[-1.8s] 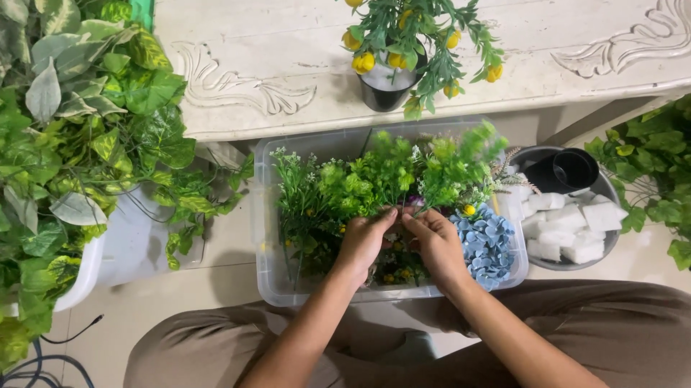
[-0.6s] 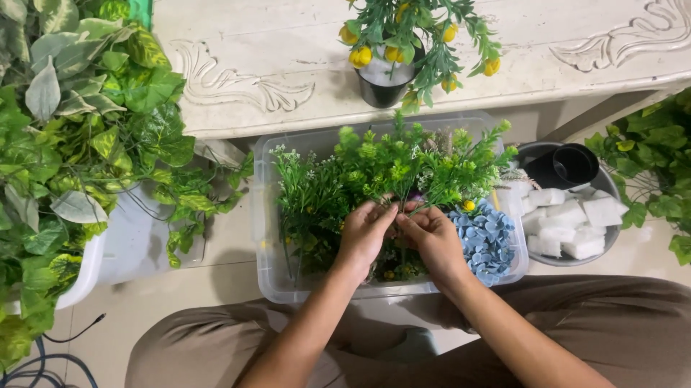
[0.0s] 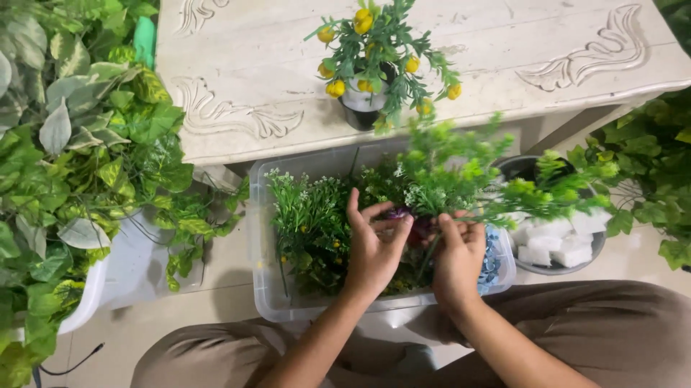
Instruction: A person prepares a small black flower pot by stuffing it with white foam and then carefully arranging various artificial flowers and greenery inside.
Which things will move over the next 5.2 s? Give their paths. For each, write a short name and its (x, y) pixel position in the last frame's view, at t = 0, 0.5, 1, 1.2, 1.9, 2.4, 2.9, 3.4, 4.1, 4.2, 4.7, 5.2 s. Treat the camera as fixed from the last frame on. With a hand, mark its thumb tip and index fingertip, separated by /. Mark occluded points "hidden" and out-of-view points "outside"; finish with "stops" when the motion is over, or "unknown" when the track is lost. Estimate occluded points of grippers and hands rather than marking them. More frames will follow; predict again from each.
black pot with yellow flowers: (365, 97) (365, 97) (375, 112) (381, 140) (405, 217) (403, 216) (392, 212) (392, 213) (391, 214) (392, 216) (390, 218) (386, 211)
light green leafy sprig: (486, 178) (535, 102) (523, 90) (532, 80) (502, 110) (479, 109) (494, 126) (476, 137) (463, 134) (459, 131) (456, 137) (441, 144)
left hand: (413, 218)/(353, 194) (401, 143)/(336, 124) (420, 116)/(380, 94) (425, 156)/(395, 117) (433, 240)/(389, 194) (429, 238)/(383, 195) (416, 232)/(367, 197) (416, 235)/(367, 199) (419, 236)/(370, 196) (420, 238)/(368, 198) (428, 243)/(372, 200) (430, 233)/(379, 195)
right hand: (447, 215)/(455, 215) (476, 148)/(490, 143) (463, 144)/(481, 138) (474, 136)/(491, 130) (444, 175)/(452, 156) (430, 177)/(435, 161) (441, 188)/(442, 178) (439, 194)/(439, 186) (439, 203)/(437, 197) (439, 203)/(437, 197) (441, 209)/(437, 204) (441, 210)/(435, 207)

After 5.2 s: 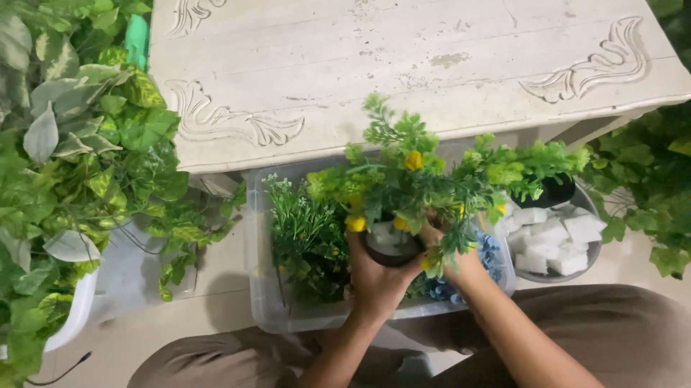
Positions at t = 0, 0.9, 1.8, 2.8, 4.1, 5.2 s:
black pot with yellow flowers: (393, 228) (392, 208) (399, 109) (391, 106) stops
light green leafy sprig: (445, 156) (436, 121) (460, 28) (460, 24) (460, 24) hidden
left hand: (440, 252)/(386, 212) (422, 240)/(365, 201) (401, 139)/(374, 114) (389, 178)/(360, 152) (382, 214)/(366, 194) (365, 224)/(370, 219)
right hand: (445, 223)/(439, 219) (425, 218)/(420, 213) (413, 132)/(438, 121) (422, 183)/(452, 146) (441, 203)/(446, 195) (391, 256)/(401, 244)

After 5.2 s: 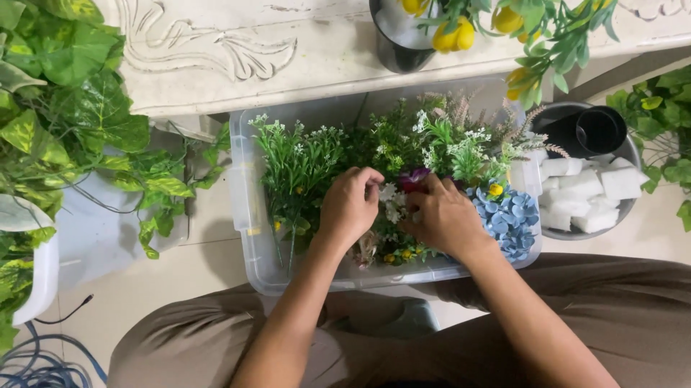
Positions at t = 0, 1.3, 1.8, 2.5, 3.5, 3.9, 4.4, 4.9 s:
small yellow bud sprigs: (403, 255) (403, 255) (410, 247) (397, 238) (403, 244) (399, 246) (403, 238) (407, 195)
white flower cluster: (393, 202) (407, 154) (400, 171) (420, 195) stops
left hand: (373, 189)/(380, 182) (396, 237)/(392, 240) (406, 255)/(402, 252) (394, 247)/(381, 248) (384, 253)/(389, 240) (376, 248)/(378, 250) (383, 247)/(381, 240) (396, 220)/(389, 219)
right hand: (403, 227)/(416, 213) (424, 172)/(434, 162) (404, 218)/(400, 207) (407, 243)/(406, 234) (404, 259)/(401, 241) (405, 261)/(403, 250) (419, 255)/(411, 244) (442, 203)/(432, 179)

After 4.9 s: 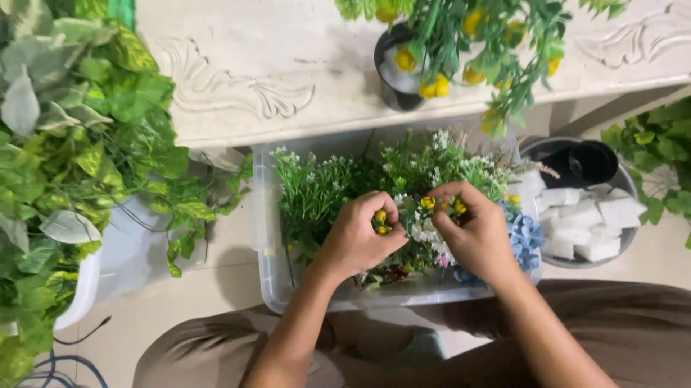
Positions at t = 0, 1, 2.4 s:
small yellow bud sprigs: (410, 213) (418, 202) (396, 205)
left hand: (400, 229)/(393, 228) (417, 205)/(421, 192) (396, 209)/(398, 184)
right hand: (439, 215)/(430, 194) (447, 191)/(432, 173) (439, 194)/(425, 189)

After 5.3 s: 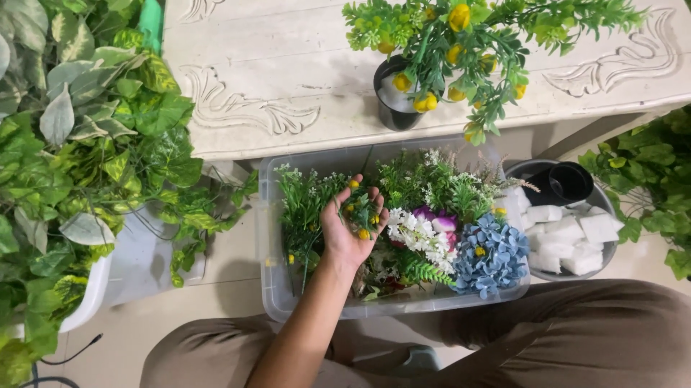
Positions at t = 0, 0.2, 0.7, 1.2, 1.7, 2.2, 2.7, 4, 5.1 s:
black pot with yellow flowers: (404, 88) (404, 88) (404, 88) (404, 88) (404, 88) (430, 135) (406, 177) (394, 176) (396, 180)
light green leafy sprig: (475, 18) (475, 18) (475, 18) (475, 18) (475, 18) (486, 18) (432, 81) (407, 82) (418, 89)
small yellow bud sprigs: (361, 210) (358, 207) (366, 208) (376, 192) (367, 169) (394, 197) (412, 224) (398, 214) (386, 221)
left hand: (346, 187)/(358, 176) (344, 187)/(355, 173) (351, 183)/(366, 172) (369, 180)/(367, 166) (374, 157)/(369, 148) (394, 189)/(395, 187) (416, 211)/(392, 177) (397, 182)/(379, 177) (399, 184)/(373, 178)
right hand: outside (392, 334)/(406, 337) (394, 223)/(393, 173) (393, 210)/(399, 180) (411, 120)/(425, 103) (450, 157)/(450, 148) (429, 200)/(425, 191) (419, 212)/(420, 202) (454, 178)/(463, 172)

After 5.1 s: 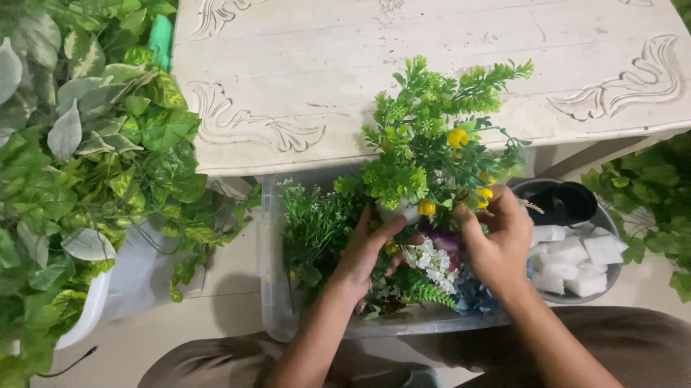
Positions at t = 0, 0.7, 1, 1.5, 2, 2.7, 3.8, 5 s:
light green leafy sprig: (426, 121) (444, 133) (440, 131) (431, 123) (422, 119) (407, 117) (406, 117) (428, 133)
left hand: (406, 212)/(378, 203) (410, 224)/(390, 204) (410, 220)/(392, 204) (405, 219)/(401, 205) (403, 216)/(392, 201) (400, 207)/(386, 194) (394, 206)/(363, 201) (409, 224)/(397, 208)
right hand: (461, 207)/(470, 201) (441, 218)/(454, 208) (437, 219)/(448, 206) (430, 222)/(442, 188) (419, 222)/(435, 183) (402, 241)/(406, 232) (421, 232)/(409, 228) (452, 217)/(435, 227)

